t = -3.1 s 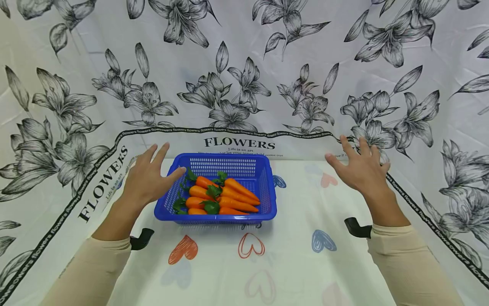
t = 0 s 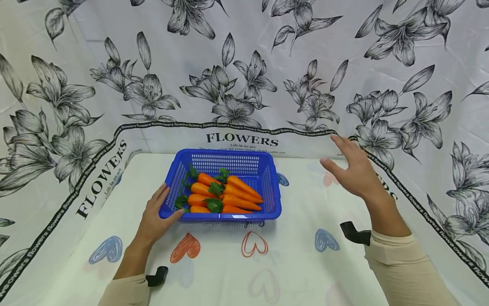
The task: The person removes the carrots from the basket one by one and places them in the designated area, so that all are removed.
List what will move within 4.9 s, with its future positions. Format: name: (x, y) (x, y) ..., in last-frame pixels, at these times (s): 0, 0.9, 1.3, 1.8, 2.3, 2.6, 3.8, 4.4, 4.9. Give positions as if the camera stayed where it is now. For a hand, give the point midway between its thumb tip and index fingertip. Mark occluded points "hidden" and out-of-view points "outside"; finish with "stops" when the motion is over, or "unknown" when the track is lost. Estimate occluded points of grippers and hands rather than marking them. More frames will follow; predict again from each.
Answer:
orange carrot with green leaves: (241, 185) (241, 185) (241, 185) (241, 185) (241, 185) (241, 185) (241, 185) (240, 179) (240, 169)
right hand: (324, 148) (317, 132) (277, 123) (249, 133) (235, 147) (232, 155) (230, 182) (231, 176) (232, 162)

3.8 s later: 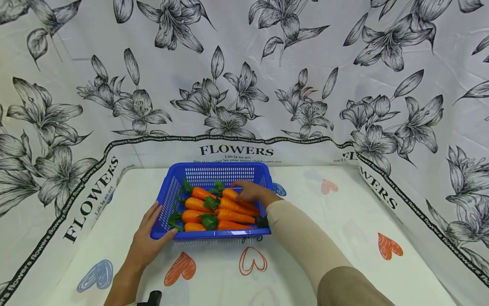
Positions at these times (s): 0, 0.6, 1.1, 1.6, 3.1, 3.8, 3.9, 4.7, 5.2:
orange carrot with green leaves: (237, 198) (235, 192) (235, 182) (239, 169) (282, 145) (289, 150) (289, 152) (286, 169) (287, 176)
right hand: (226, 195) (227, 189) (227, 175) (232, 161) (281, 134) (288, 140) (287, 142) (284, 161) (285, 169)

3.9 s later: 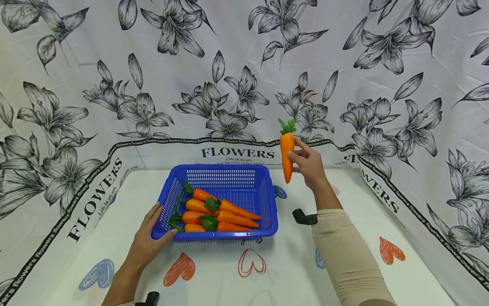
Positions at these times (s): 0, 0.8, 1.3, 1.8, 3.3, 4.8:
orange carrot with green leaves: (287, 154) (286, 171) (286, 179) (286, 185) (281, 189) (281, 189)
right hand: (286, 144) (284, 163) (285, 172) (285, 178) (285, 183) (310, 164)

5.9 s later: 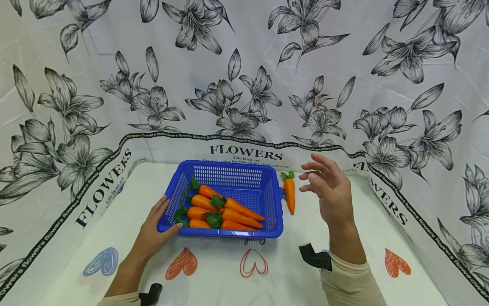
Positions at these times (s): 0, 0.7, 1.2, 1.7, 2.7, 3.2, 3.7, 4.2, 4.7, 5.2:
orange carrot with green leaves: (241, 209) (241, 209) (241, 209) (241, 209) (241, 209) (241, 209) (241, 208) (242, 209) (241, 205) (240, 196)
right hand: (307, 165) (270, 152) (251, 155) (241, 161) (231, 185) (228, 199) (228, 205) (230, 207) (230, 202) (230, 190)

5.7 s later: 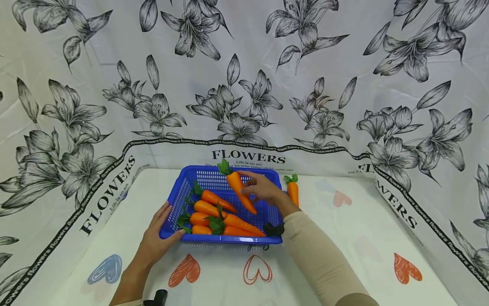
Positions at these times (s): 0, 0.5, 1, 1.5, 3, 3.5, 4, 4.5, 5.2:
orange carrot with green leaves: (240, 190) (244, 179) (250, 173) (261, 169) (296, 158) (310, 156) (317, 158) (325, 160) (328, 169)
right hand: (233, 183) (239, 170) (246, 163) (258, 157) (296, 146) (311, 145) (318, 148) (326, 150) (327, 160)

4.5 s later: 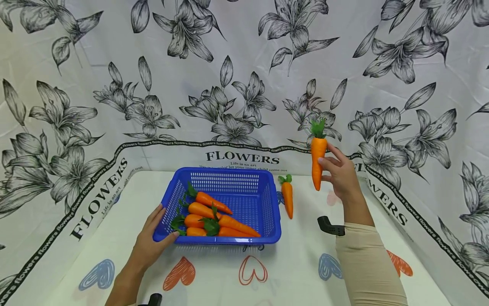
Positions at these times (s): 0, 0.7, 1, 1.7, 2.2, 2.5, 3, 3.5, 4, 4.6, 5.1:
orange carrot with green leaves: (318, 160) (321, 169) (319, 175) (316, 184) (314, 189) (313, 193) (311, 198) stops
right hand: (319, 150) (320, 160) (319, 166) (315, 176) (313, 182) (311, 186) (309, 193) (309, 196) (308, 197) (310, 196) (318, 189)

